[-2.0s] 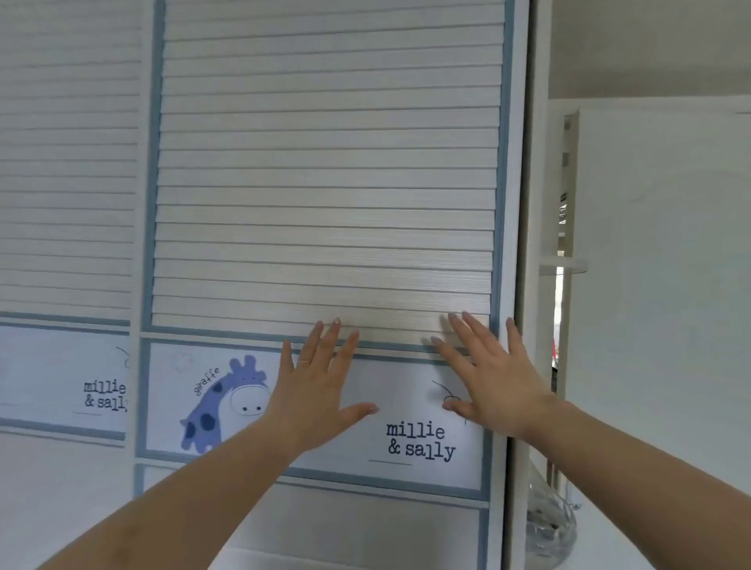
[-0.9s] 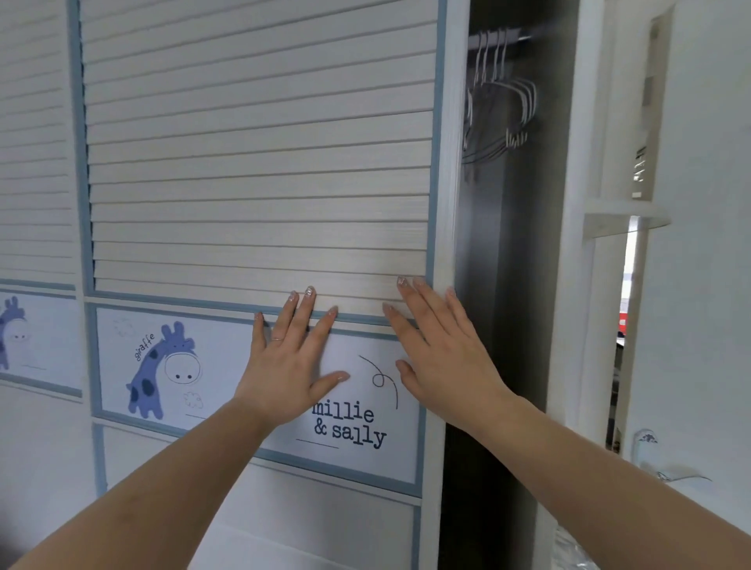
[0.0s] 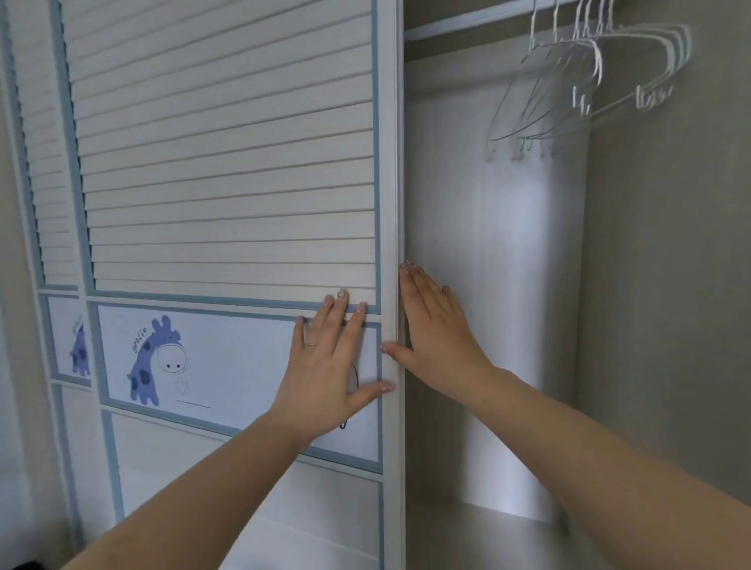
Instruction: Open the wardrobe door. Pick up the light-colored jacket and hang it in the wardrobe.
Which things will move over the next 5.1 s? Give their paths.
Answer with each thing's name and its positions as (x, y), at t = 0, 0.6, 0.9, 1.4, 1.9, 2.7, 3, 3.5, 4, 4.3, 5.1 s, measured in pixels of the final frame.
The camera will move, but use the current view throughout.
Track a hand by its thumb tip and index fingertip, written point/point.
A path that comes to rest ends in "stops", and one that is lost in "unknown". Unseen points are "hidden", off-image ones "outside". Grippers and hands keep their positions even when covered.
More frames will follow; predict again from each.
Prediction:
white louvered sliding wardrobe door: (229, 259) (172, 260) (146, 256) (104, 261) (87, 265) (105, 269) stops
left hand: (392, 375)/(360, 307) (333, 353)/(296, 298) (306, 347)/(267, 293) (258, 347)/(223, 294) (242, 346)/(202, 292) (217, 399)/(177, 357) outside/(14, 537) unknown
right hand: (377, 337)/(403, 260) (304, 343)/(324, 274) (278, 340)/(289, 277) (246, 342)/(250, 281) (235, 340)/(234, 285) (217, 375)/(202, 349) (93, 550)/(66, 529) unknown

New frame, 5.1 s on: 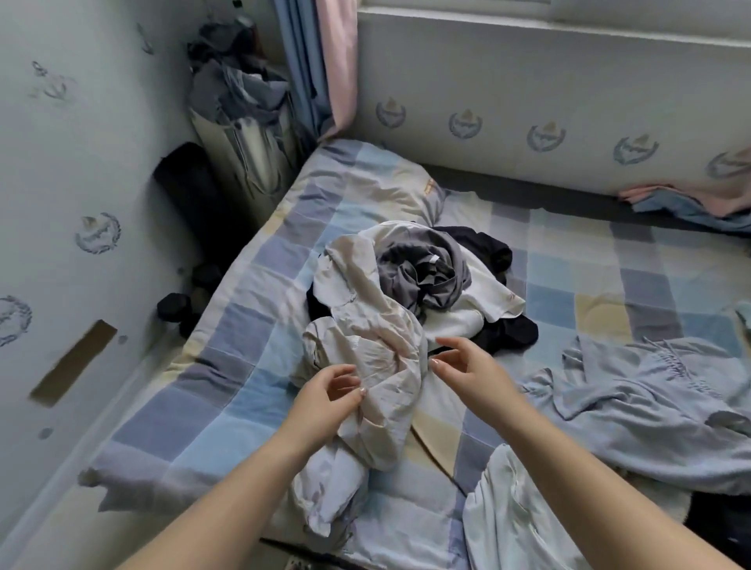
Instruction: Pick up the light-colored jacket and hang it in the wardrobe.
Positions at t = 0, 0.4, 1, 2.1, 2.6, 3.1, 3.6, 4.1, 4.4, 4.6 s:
light-colored zip jacket: (364, 364) (364, 364) (363, 345) (385, 356) (473, 453) outside hidden hidden hidden hidden
left hand: (362, 389)/(358, 368) (321, 320)/(319, 313) (349, 314)/(339, 304) (359, 299)/(364, 304) (459, 373)/(445, 294) outside unknown
right hand: (428, 362)/(432, 339) (375, 320)/(385, 311) (368, 322)/(386, 303) (485, 224)/(461, 216) outside/(684, 238) unknown

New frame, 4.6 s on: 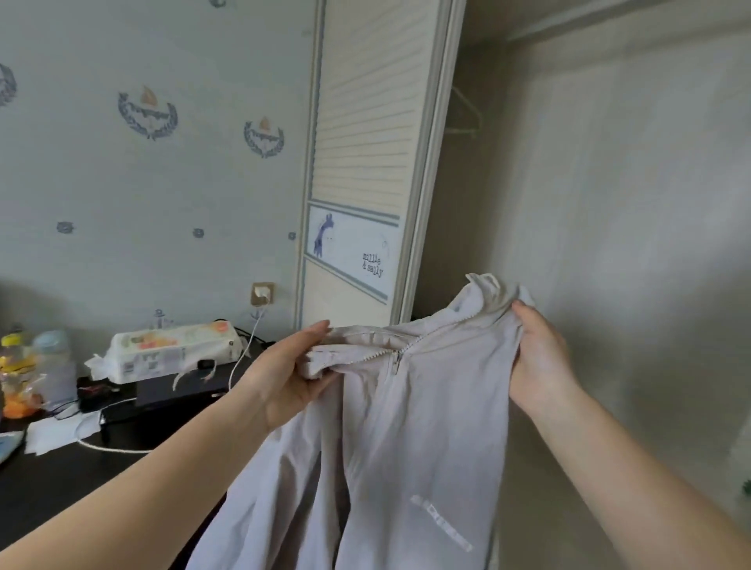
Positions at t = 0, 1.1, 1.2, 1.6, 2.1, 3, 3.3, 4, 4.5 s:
light-colored zip jacket: (393, 452) (548, 249) (552, 244) (573, 213) (585, 189) (594, 191) (587, 193) (505, 279) (471, 303)
white wire hanger: hidden outside outside outside outside (748, 45) (741, 19) (574, 190) (557, 220)
left hand: (332, 331)/(338, 331) (510, 186)/(515, 167) (517, 177)/(523, 160) (557, 135)/(564, 123) (585, 125)/(585, 107) (591, 140)/(591, 122) (581, 144)/(585, 116) (515, 215)/(516, 202) (477, 227)/(488, 215)
right hand: (507, 301)/(497, 291) (662, 158)/(647, 154) (658, 159)/(642, 157) (657, 140)/(667, 145) outside outside outside (632, 171)/(633, 174) (620, 203)/(616, 204)

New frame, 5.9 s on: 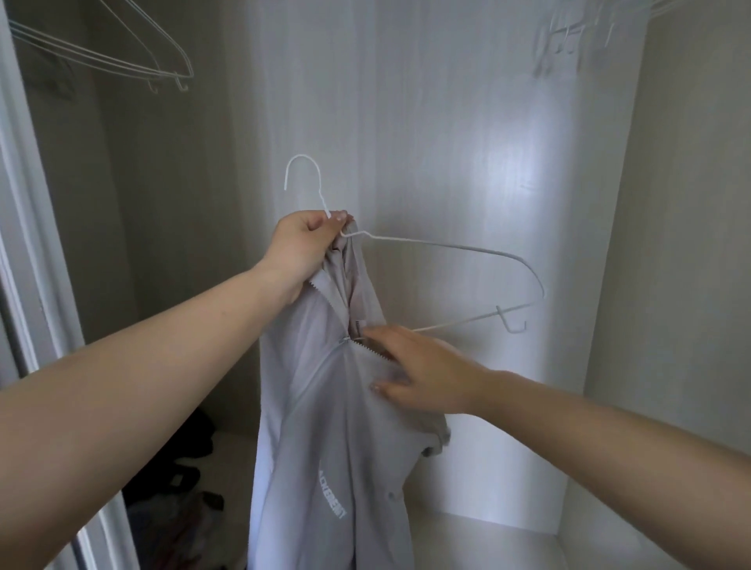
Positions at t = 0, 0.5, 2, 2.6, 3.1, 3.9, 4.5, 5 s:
light-colored zip jacket: (334, 429) (325, 442) (376, 443) (381, 414) (366, 367) (264, 156) (227, 109) (225, 120)
white wire hanger: (375, 282) (327, 295) (388, 301) (370, 264) (322, 221) outside outside outside
left hand: (342, 215)/(352, 230) (299, 231)/(312, 244) (321, 279)/(319, 293) (307, 231)/(312, 239) (291, 190)/(281, 209) outside outside outside
right hand: (370, 383)/(357, 320) (388, 448)/(405, 421) (474, 341)/(487, 334) (465, 316)/(440, 302) (375, 254)/(353, 249) outside outside outside

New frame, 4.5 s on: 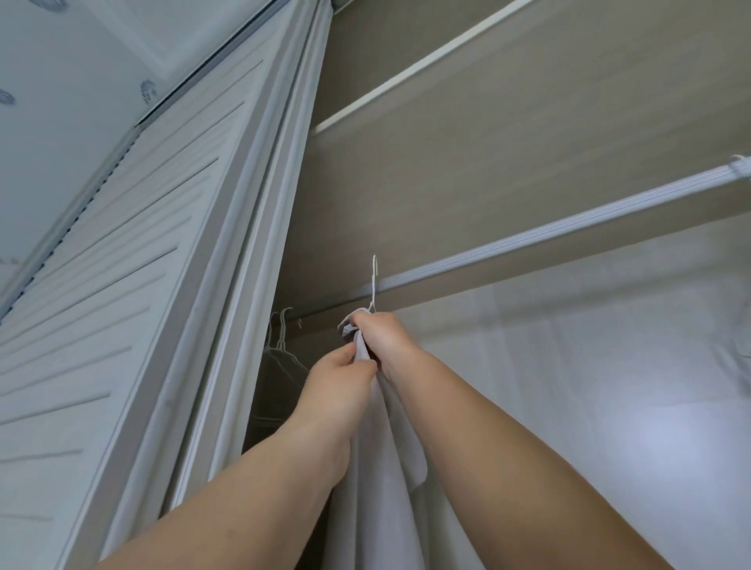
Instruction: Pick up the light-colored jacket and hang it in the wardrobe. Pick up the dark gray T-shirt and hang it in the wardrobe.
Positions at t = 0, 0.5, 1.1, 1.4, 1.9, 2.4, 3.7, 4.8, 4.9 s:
light-colored zip jacket: (378, 470) (373, 482) outside outside stops
left hand: (369, 366)/(375, 338) (355, 392)/(381, 371) (380, 498)/(368, 451) outside/(337, 560) unknown
right hand: (347, 326)/(337, 334) (350, 321)/(342, 342) (409, 421)/(411, 398) outside/(416, 545) unknown

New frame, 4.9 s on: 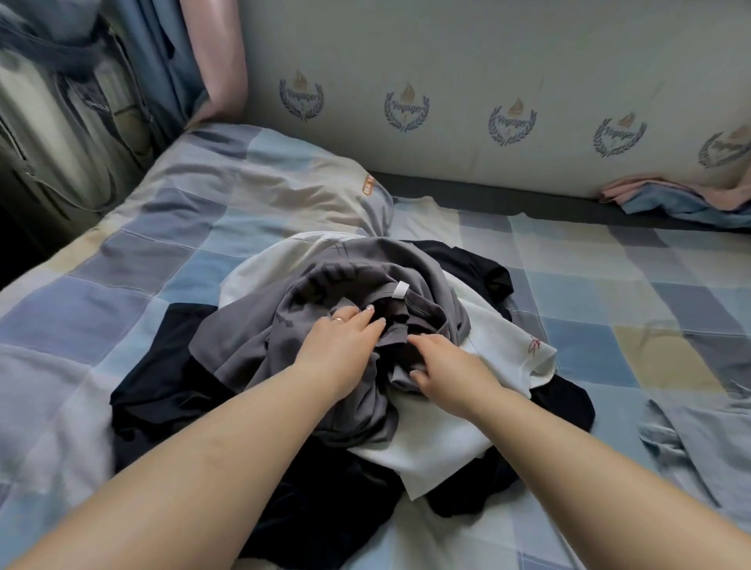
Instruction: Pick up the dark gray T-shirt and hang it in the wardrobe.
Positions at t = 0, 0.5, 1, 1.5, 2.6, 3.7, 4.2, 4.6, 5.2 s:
dark gray T-shirt: (346, 323) (345, 328) (659, 496) hidden hidden hidden hidden hidden hidden
left hand: (356, 338)/(385, 303) (348, 394)/(327, 361) (262, 285)/(199, 295) unknown
right hand: (411, 366)/(406, 331) (487, 394)/(502, 390) outside unknown

